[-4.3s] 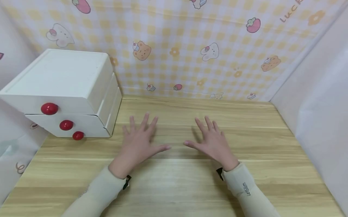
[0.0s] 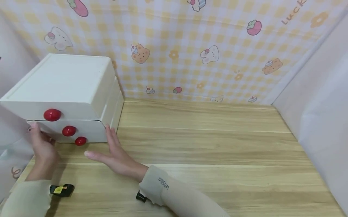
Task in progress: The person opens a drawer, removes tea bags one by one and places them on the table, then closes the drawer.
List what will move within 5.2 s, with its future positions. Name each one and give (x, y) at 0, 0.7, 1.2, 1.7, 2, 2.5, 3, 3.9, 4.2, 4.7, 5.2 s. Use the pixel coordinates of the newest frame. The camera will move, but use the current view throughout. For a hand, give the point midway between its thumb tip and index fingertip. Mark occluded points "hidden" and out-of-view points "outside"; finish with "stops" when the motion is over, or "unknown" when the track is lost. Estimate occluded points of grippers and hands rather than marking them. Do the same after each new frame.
white three-drawer cabinet with red knobs: (71, 98) (86, 101) (97, 101) (112, 102) (124, 101) (146, 100) (167, 99) (187, 97) stops
white drawer with red knob: (54, 111) (74, 114) (87, 115) (107, 115) (121, 114) (146, 112) (167, 110) (189, 108) stops
white drawer with red knob: (70, 127) (87, 130) (98, 131) (115, 131) (127, 129) (147, 127) (166, 125) (185, 123) stops
right hand: (94, 137) (116, 134) (126, 136) (141, 136) (151, 135) (171, 133) (188, 132) (207, 128) (207, 128) (211, 125) (192, 120)

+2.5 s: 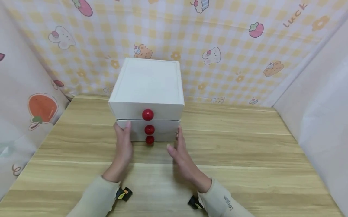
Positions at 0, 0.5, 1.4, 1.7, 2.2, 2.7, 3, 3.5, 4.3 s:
white three-drawer cabinet with red knobs: (148, 99) (169, 99) (189, 97) stops
white drawer with red knob: (148, 112) (169, 110) (191, 108) (191, 108) (191, 108) (191, 108) (191, 108) (192, 108) (192, 113)
white drawer with red knob: (149, 127) (168, 125) (187, 123) stops
left hand: (122, 119) (141, 117) (161, 114) (155, 113) (152, 78) (170, 61) (168, 58) (168, 66) (167, 58)
right hand: (172, 133) (190, 132) (208, 129) (208, 128) (212, 126) (193, 120) (186, 120) (190, 117) (193, 123)

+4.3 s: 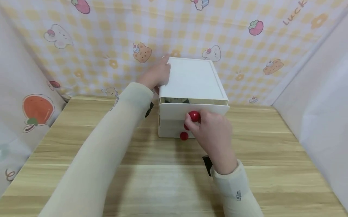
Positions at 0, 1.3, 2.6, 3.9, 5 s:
white drawer with red knob: (194, 112) (196, 138) stops
black and white tea bag: (176, 101) (176, 101) (176, 119) (177, 114) (233, 98)
left hand: (166, 56) (166, 57) (165, 70) (166, 68) (165, 64)
right hand: (195, 122) (196, 151) (179, 125) (175, 119) (227, 99)

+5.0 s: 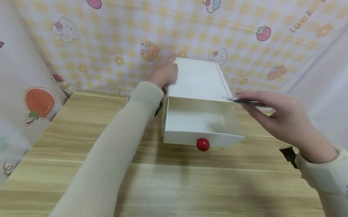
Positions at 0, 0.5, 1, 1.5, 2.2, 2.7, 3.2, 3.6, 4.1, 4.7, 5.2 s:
black and white tea bag: (245, 101) (261, 118) (249, 132) hidden hidden (232, 147) (233, 146) (235, 144) stops
right hand: (238, 102) (259, 117) (242, 131) (236, 137) (228, 143) (225, 145) (225, 144) (236, 132) (240, 139) (199, 146) (199, 139)

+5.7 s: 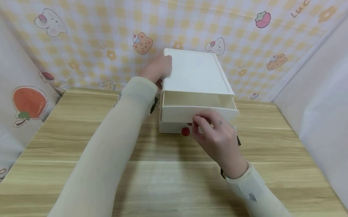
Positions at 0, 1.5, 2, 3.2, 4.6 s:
white drawer with red knob: (198, 115) (197, 101) stops
white drawer with red knob: (190, 124) (190, 124) (191, 117) (191, 119) (196, 152)
right hand: (194, 121) (196, 112) (188, 124) (185, 123) (190, 160)

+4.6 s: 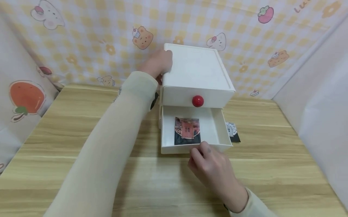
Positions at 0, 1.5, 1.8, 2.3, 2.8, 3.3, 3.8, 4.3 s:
black and red tea bag: (187, 131) (187, 131) (187, 133) (187, 133) (186, 132) (186, 128) (189, 126) (205, 126)
right hand: (190, 157) (193, 141) (190, 141) (185, 140) (184, 140) (184, 132) (187, 129) (203, 127)

